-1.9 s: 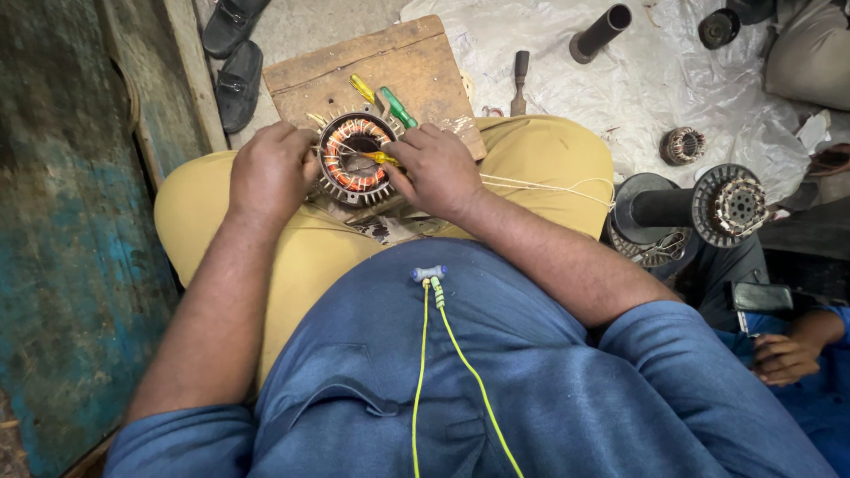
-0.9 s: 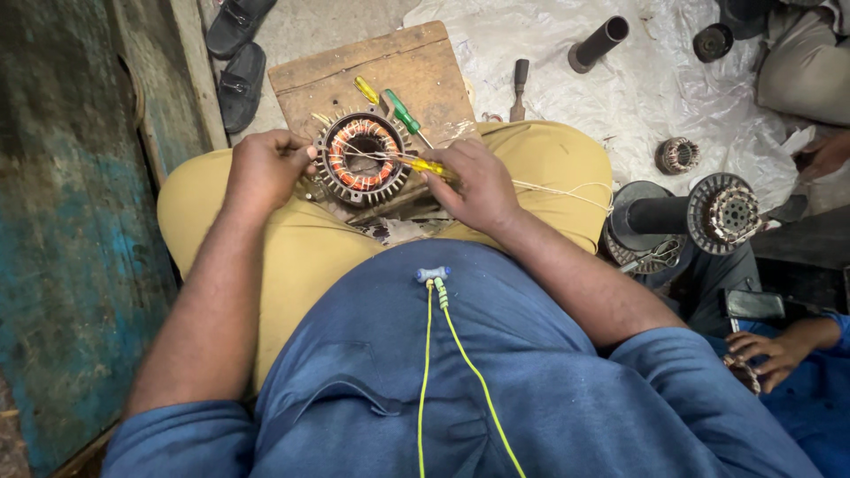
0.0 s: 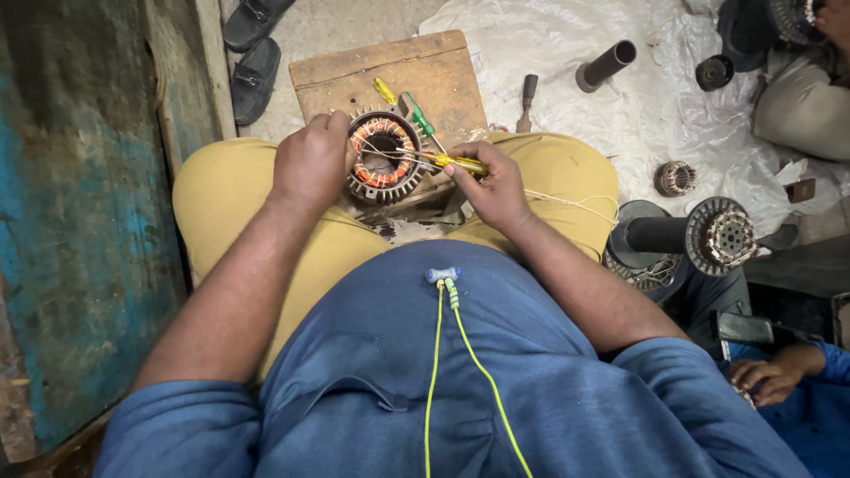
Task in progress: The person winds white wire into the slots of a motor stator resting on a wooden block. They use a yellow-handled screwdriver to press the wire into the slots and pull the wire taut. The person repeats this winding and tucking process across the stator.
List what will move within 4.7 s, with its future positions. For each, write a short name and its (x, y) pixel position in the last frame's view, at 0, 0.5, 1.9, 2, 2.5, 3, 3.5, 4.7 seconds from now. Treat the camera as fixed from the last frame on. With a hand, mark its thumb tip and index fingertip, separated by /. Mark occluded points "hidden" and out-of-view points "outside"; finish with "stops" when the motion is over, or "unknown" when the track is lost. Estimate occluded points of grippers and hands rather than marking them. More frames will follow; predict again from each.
yellow-handled screwdriver: (448, 161) (446, 159) (442, 162) (442, 162) (443, 161) (441, 163) (453, 160) (367, 164)
white winding wire: (401, 157) (401, 154) (389, 154) (389, 154) (393, 154) (399, 156) (406, 158) (524, 190)
left hand: (346, 144)/(337, 135) (345, 147)/(344, 136) (328, 137)/(319, 132) (327, 135)/(319, 132) (323, 134)/(313, 131) (336, 143)/(331, 135) (330, 149)/(339, 134) (333, 136)/(325, 129)
right hand: (450, 168)/(455, 156) (452, 167)/(454, 156) (446, 172)/(449, 156) (447, 171)/(450, 156) (447, 170)/(450, 155) (446, 173)/(449, 157) (452, 165)/(450, 142) (389, 147)/(390, 148)

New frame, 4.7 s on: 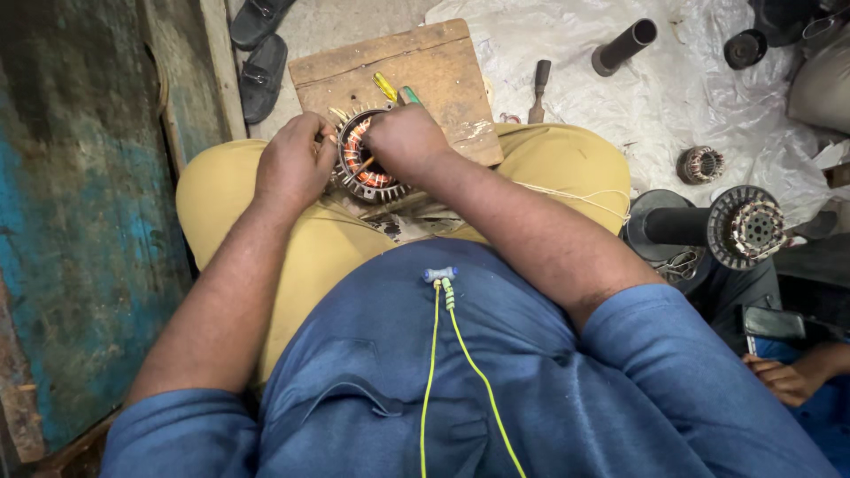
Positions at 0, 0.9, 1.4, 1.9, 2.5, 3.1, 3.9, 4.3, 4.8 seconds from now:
yellow-handled screwdriver: (365, 165) (370, 165) (370, 165) (371, 164) (401, 120) (371, 133) hidden hidden hidden
white winding wire: (525, 187) (532, 187) (528, 188) (512, 179) (424, 172) (421, 187) (422, 184) (431, 182) (446, 178)
left hand: (330, 137)/(321, 131) (334, 142)/(331, 129) (333, 137)/(328, 128) (330, 139)/(324, 125) (326, 150)/(324, 144) (346, 164)/(345, 159) (356, 158)/(354, 155) stops
right hand: (386, 147)/(388, 148) (394, 156)/(391, 153) (393, 153)/(390, 152) (390, 153)/(388, 151) (409, 136)/(402, 110) (385, 141)/(366, 127) (380, 148)/(364, 142) (380, 143)/(370, 138) (382, 134)/(367, 134)

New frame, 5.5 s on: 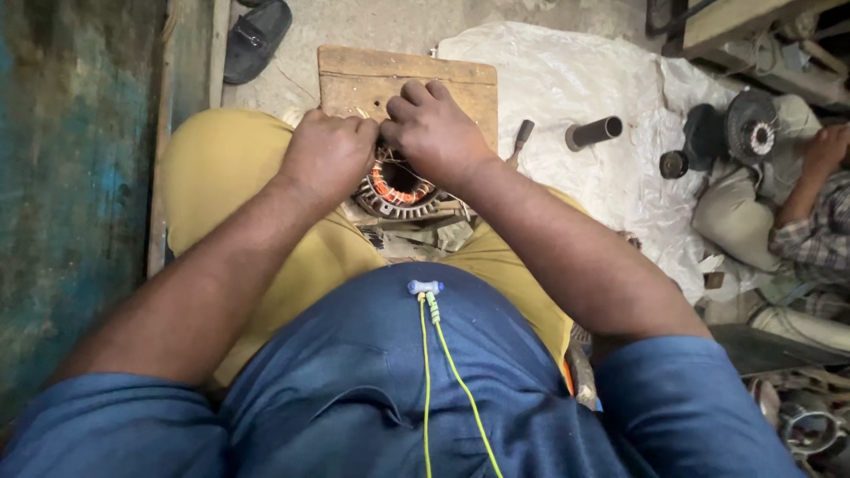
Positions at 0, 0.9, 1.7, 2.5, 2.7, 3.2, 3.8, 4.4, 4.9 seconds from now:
white winding wire: (458, 206) (393, 159) (382, 159) (381, 167) (380, 167) (381, 167) (379, 165) (382, 162) (560, 257)
right hand: (407, 141)/(400, 134) (416, 187)/(396, 168) (413, 183)/(390, 167) (416, 182)/(389, 170) (415, 181)/(388, 169) (413, 180)/(386, 167) (409, 183)/(387, 167) (406, 182)/(385, 166) (411, 184)/(405, 175)

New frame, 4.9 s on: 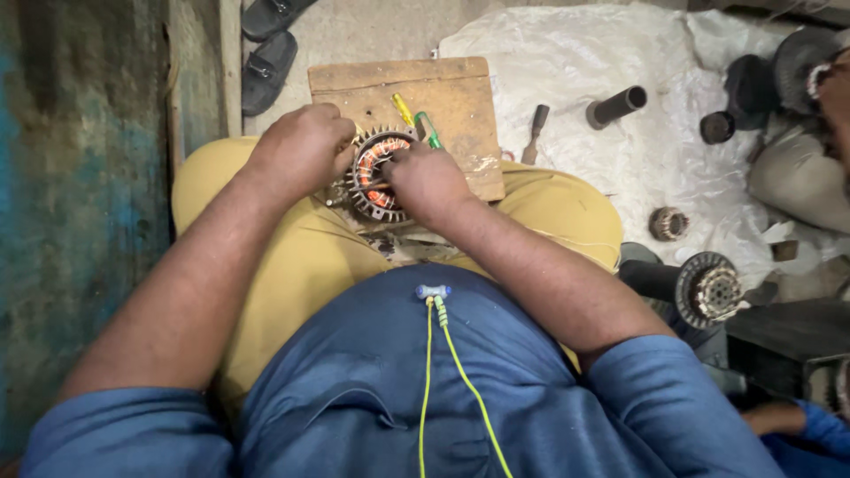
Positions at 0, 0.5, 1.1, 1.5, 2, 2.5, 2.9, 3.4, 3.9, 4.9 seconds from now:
yellow-handled screwdriver: (380, 186) (400, 160) (424, 179) (420, 201) (418, 206) (417, 199) (417, 190) (416, 184) (425, 160) (452, 182)
white winding wire: (564, 238) (528, 212) (519, 200) (515, 214) (516, 219) (515, 216) (517, 220) (511, 222) (520, 213) (418, 156)
left hand: (347, 152)/(341, 141) (355, 147)/(339, 137) (348, 142)/(340, 135) (352, 142)/(349, 131) (350, 142)/(342, 136) (349, 139)/(341, 133) (350, 132)/(345, 128) (356, 143)/(350, 132) (360, 143)/(356, 135) (354, 150)/(338, 136)
right hand: (403, 183)/(397, 175) (417, 164)/(415, 155) (423, 182)/(422, 171) (430, 204)/(419, 189) (424, 211)/(417, 194) (428, 204)/(416, 185) (423, 192)/(413, 177) (400, 180)/(401, 173) (403, 160)/(403, 155) (442, 184)/(442, 172)

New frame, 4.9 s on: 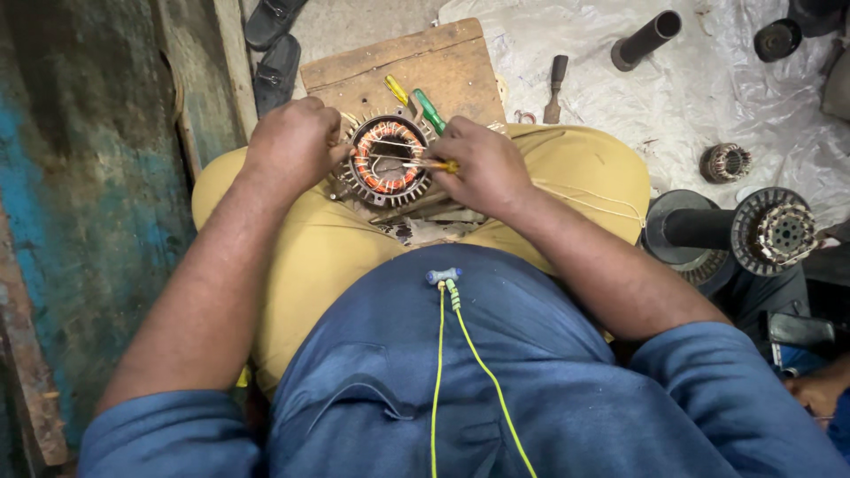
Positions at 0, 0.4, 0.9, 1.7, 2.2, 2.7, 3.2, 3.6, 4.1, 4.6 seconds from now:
yellow-handled screwdriver: (442, 166) (487, 140) (437, 158) (380, 178) (380, 175) (440, 115) (394, 152) stops
white winding wire: (405, 146) (425, 147) (503, 172) (379, 146) (380, 141) (399, 146) (517, 168) (517, 171) (516, 171) (521, 181)
left hand: (345, 152)/(326, 141) (346, 150)/(332, 139) (348, 150)/(339, 137) (338, 148)/(331, 144) (336, 150)/(329, 144) (334, 142)/(331, 137) stops
right hand: (432, 169)/(430, 157) (481, 134)/(460, 117) (403, 182)/(377, 160) (401, 181)/(376, 170) (397, 179)/(373, 168) (442, 133)/(443, 103) (404, 163)/(396, 147) stops

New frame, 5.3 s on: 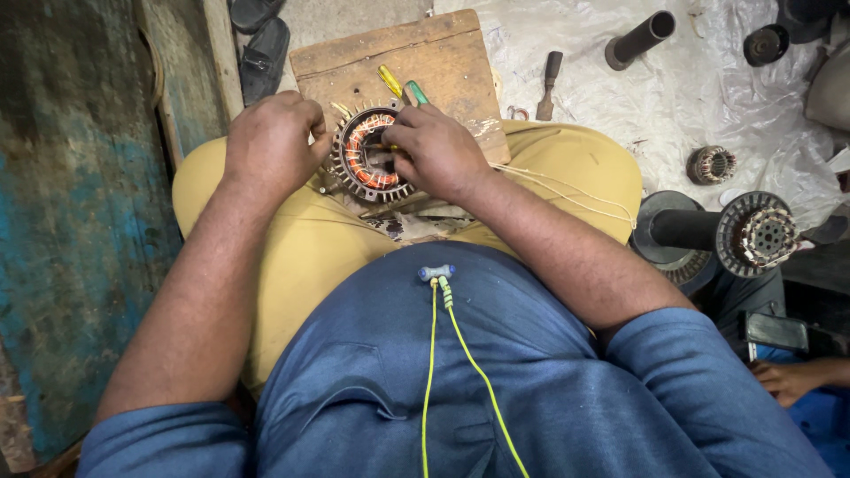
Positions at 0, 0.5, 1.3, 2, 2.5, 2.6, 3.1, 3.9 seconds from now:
yellow-handled screwdriver: (386, 147) (388, 149) hidden hidden hidden hidden (384, 148) (443, 143)
white winding wire: (511, 171) (512, 172) (502, 167) (500, 169) (501, 168) (500, 159) (502, 171) (415, 130)
right hand: (397, 158)/(391, 142) (398, 159)/(392, 143) (385, 159)/(381, 149) (387, 159)/(378, 151) (390, 158)/(377, 148) (389, 158)/(379, 151) (395, 157)/(392, 145) (441, 151)/(443, 131)

